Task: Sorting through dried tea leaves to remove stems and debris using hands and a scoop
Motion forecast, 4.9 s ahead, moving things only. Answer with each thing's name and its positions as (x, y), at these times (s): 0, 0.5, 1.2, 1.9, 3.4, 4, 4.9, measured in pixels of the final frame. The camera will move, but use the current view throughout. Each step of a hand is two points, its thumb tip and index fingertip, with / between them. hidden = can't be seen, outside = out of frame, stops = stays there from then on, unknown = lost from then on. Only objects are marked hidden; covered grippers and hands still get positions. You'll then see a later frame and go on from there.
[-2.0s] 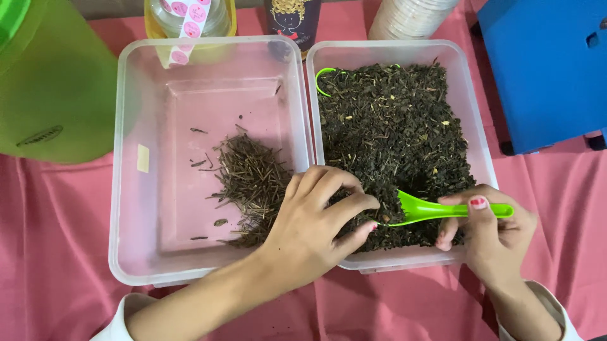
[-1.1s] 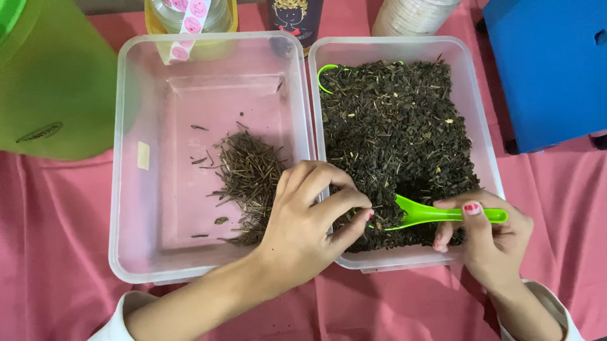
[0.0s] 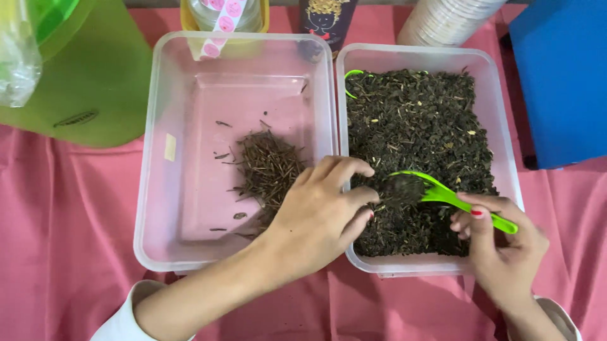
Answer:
green plastic scoop: (448, 195) (481, 212) (473, 204) (454, 208) (466, 184) (452, 197) (444, 218)
left hand: (371, 213)/(374, 202) (370, 220)/(369, 203) (370, 219)/(369, 203) (371, 219)/(376, 190) (373, 218)/(376, 193) (373, 220)/(376, 194) (389, 230)/(391, 230)
right hand: (478, 205)/(462, 198) (523, 253)/(508, 239) (505, 222)/(490, 213) (494, 218)/(471, 209) (532, 185)/(491, 181) (509, 183)/(473, 188) (501, 201)/(463, 210)

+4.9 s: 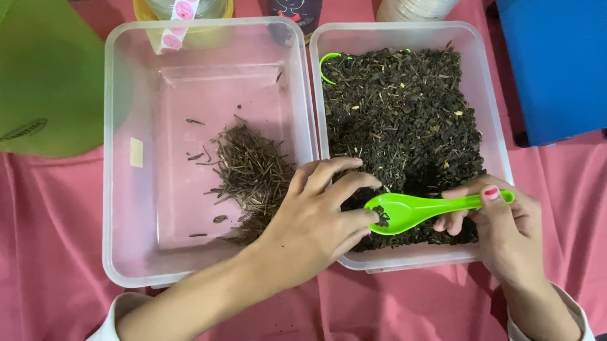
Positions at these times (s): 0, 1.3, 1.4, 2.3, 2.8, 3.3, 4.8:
green plastic scoop: (429, 207) (431, 201) (432, 200) (447, 172) (435, 160) (412, 209) (445, 183)
left hand: (371, 226)/(372, 226) (303, 195)/(332, 184) (283, 180)/(317, 173) (349, 247)/(357, 183) (351, 238)/(370, 181) (350, 242)/(358, 162) (363, 240)/(372, 161)
right hand: (487, 186)/(448, 197) (490, 185)/(454, 190) (491, 186)/(457, 190) (459, 212)/(453, 198) (444, 197)/(436, 180) (440, 218)/(421, 205) (461, 175)/(454, 179)

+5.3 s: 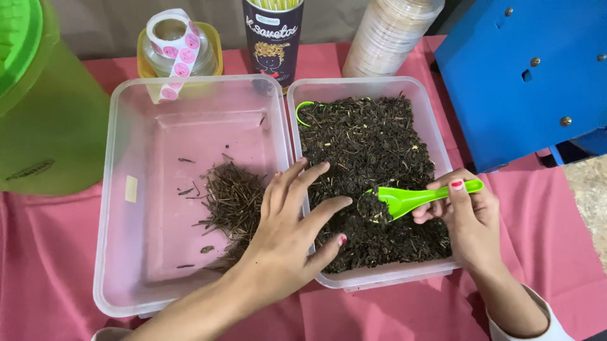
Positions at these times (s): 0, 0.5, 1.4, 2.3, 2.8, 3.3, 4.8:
green plastic scoop: (414, 199) (404, 204) (389, 204) (389, 207) (383, 212) (388, 208) (381, 233)
left hand: (341, 236)/(348, 205) (331, 224)/(338, 203) (329, 223)/(342, 202) (325, 226)/(335, 213) (327, 227)/(337, 216) (329, 234)/(337, 225) (321, 236)/(332, 233)
right hand: (457, 181)/(432, 190) (449, 190)/(423, 197) (423, 190)/(408, 200) (421, 189)/(406, 198) (411, 193)/(401, 202) (419, 189)/(406, 199) (401, 218)/(395, 232)

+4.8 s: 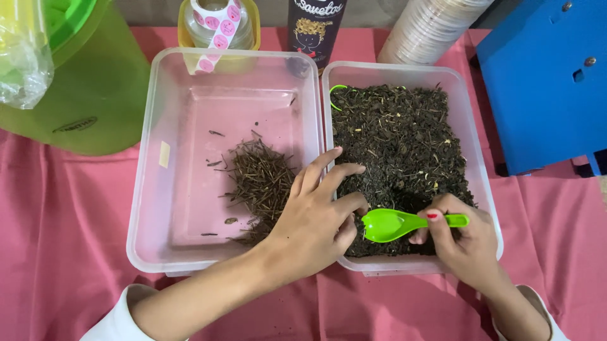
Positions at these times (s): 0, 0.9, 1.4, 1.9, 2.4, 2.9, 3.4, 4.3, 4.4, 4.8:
green plastic scoop: (408, 223) (407, 220) (406, 219) (418, 208) (421, 203) (420, 201) (419, 223) stops
left hand: (348, 218)/(360, 216) (352, 225)/(362, 220) (347, 224)/(355, 227) (350, 225)/(362, 219) (355, 221)/(364, 216) (357, 221)/(365, 218) (355, 232)/(380, 237) (357, 251)/(380, 240) (359, 252)/(382, 241) (370, 257)/(383, 241)
right hand: (431, 208)/(422, 223) (430, 197)/(421, 210) (431, 202)/(422, 214) (451, 186)/(435, 200) (452, 188)/(438, 197) (454, 187)/(440, 197) (454, 200)/(440, 213) stops

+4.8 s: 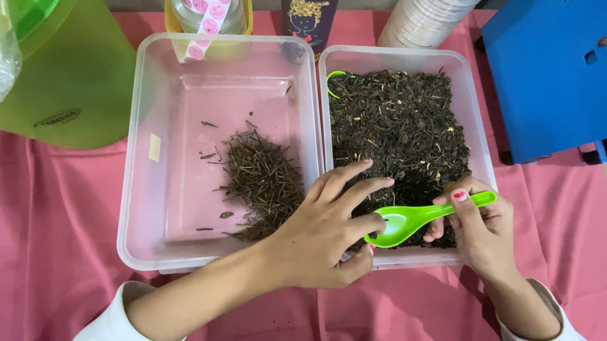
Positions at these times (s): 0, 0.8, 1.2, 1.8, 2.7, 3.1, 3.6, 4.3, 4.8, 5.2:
green plastic scoop: (421, 216) (421, 216) (421, 217) (419, 215) (419, 219) (419, 220) (418, 218) (407, 223) (445, 204) (483, 177)
left hand: (368, 252)/(382, 234) (361, 236)/(374, 232) (360, 240)/(378, 236) (362, 226)/(371, 224) (365, 240)/(368, 239) (368, 243)/(368, 240) (376, 235)/(374, 234) (332, 201)/(350, 201) (286, 193)/(296, 179) (366, 242)/(368, 184)
right hand: (454, 191)/(440, 206) (452, 193)/(437, 207) (453, 194)/(436, 206) (453, 195)/(439, 207) (449, 196)/(432, 209) (448, 197)/(433, 209) (448, 195)/(432, 208) (411, 271)/(413, 256) (453, 238)/(452, 264) (498, 217)/(484, 202)

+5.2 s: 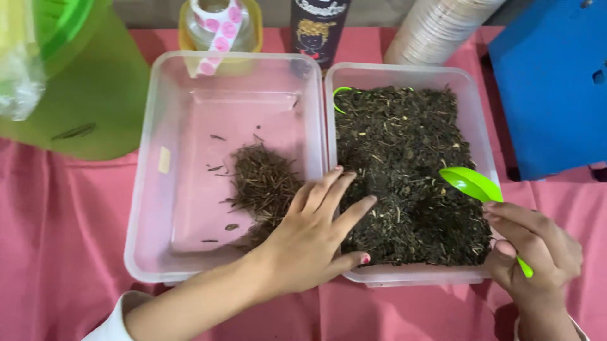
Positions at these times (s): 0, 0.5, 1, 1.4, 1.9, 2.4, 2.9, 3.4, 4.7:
green plastic scoop: (487, 195) (448, 222) (444, 217) (458, 227) (451, 248) (445, 237) (437, 231) (405, 246) (423, 196)
left hand: (369, 258)/(372, 199) (365, 256)/(372, 199) (365, 256)/(371, 201) (371, 247)/(383, 218) (379, 249)/(380, 249) (378, 247)/(377, 241) (302, 214)/(297, 189) (364, 284)/(380, 189) (357, 270)/(367, 170)
right hand: (503, 235)/(489, 219) (471, 222)/(457, 239) (476, 205)/(456, 215) (506, 214)/(478, 225) (510, 236)/(475, 243) (494, 220)/(462, 228) (483, 221)/(456, 227) (435, 259)/(413, 256) (431, 185)/(435, 195)

